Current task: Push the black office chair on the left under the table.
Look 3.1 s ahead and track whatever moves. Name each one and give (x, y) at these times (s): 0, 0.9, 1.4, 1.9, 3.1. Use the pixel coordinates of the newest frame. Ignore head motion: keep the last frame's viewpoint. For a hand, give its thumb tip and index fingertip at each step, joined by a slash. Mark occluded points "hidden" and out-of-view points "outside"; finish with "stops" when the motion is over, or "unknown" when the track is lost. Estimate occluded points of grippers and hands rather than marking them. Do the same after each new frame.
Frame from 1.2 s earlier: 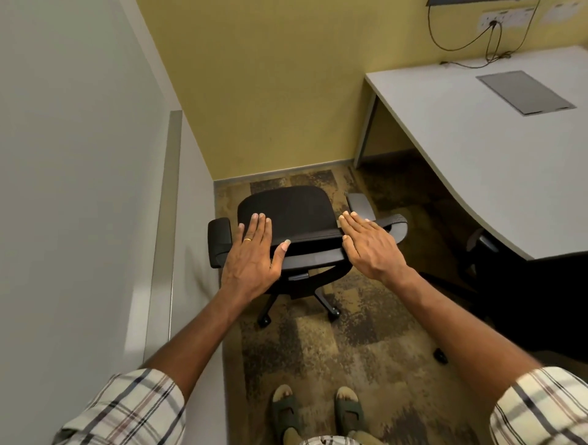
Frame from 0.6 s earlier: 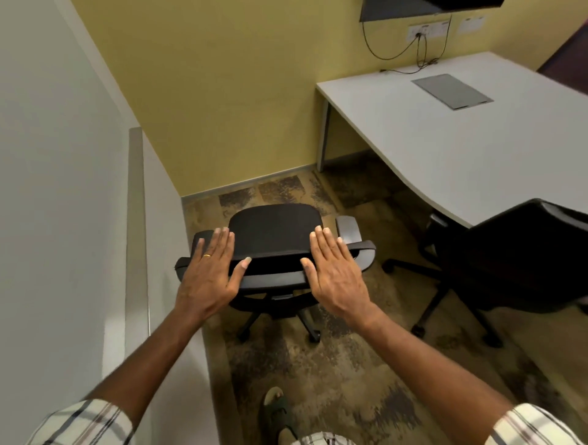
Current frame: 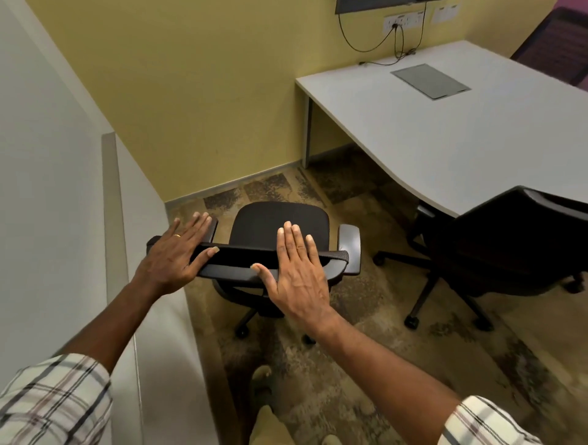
black office chair with grey armrests: (265, 254) (253, 176) (287, 139) (315, 116) (340, 98)
left hand: (211, 248)/(206, 216) (226, 158)/(225, 137) (266, 122)/(266, 107) (301, 97)/(304, 86) (344, 71)/(349, 68)
right hand: (258, 266)/(286, 230) (235, 181)/(269, 159) (274, 149)/(296, 130) (306, 120)/(330, 109) (346, 95)/(375, 90)

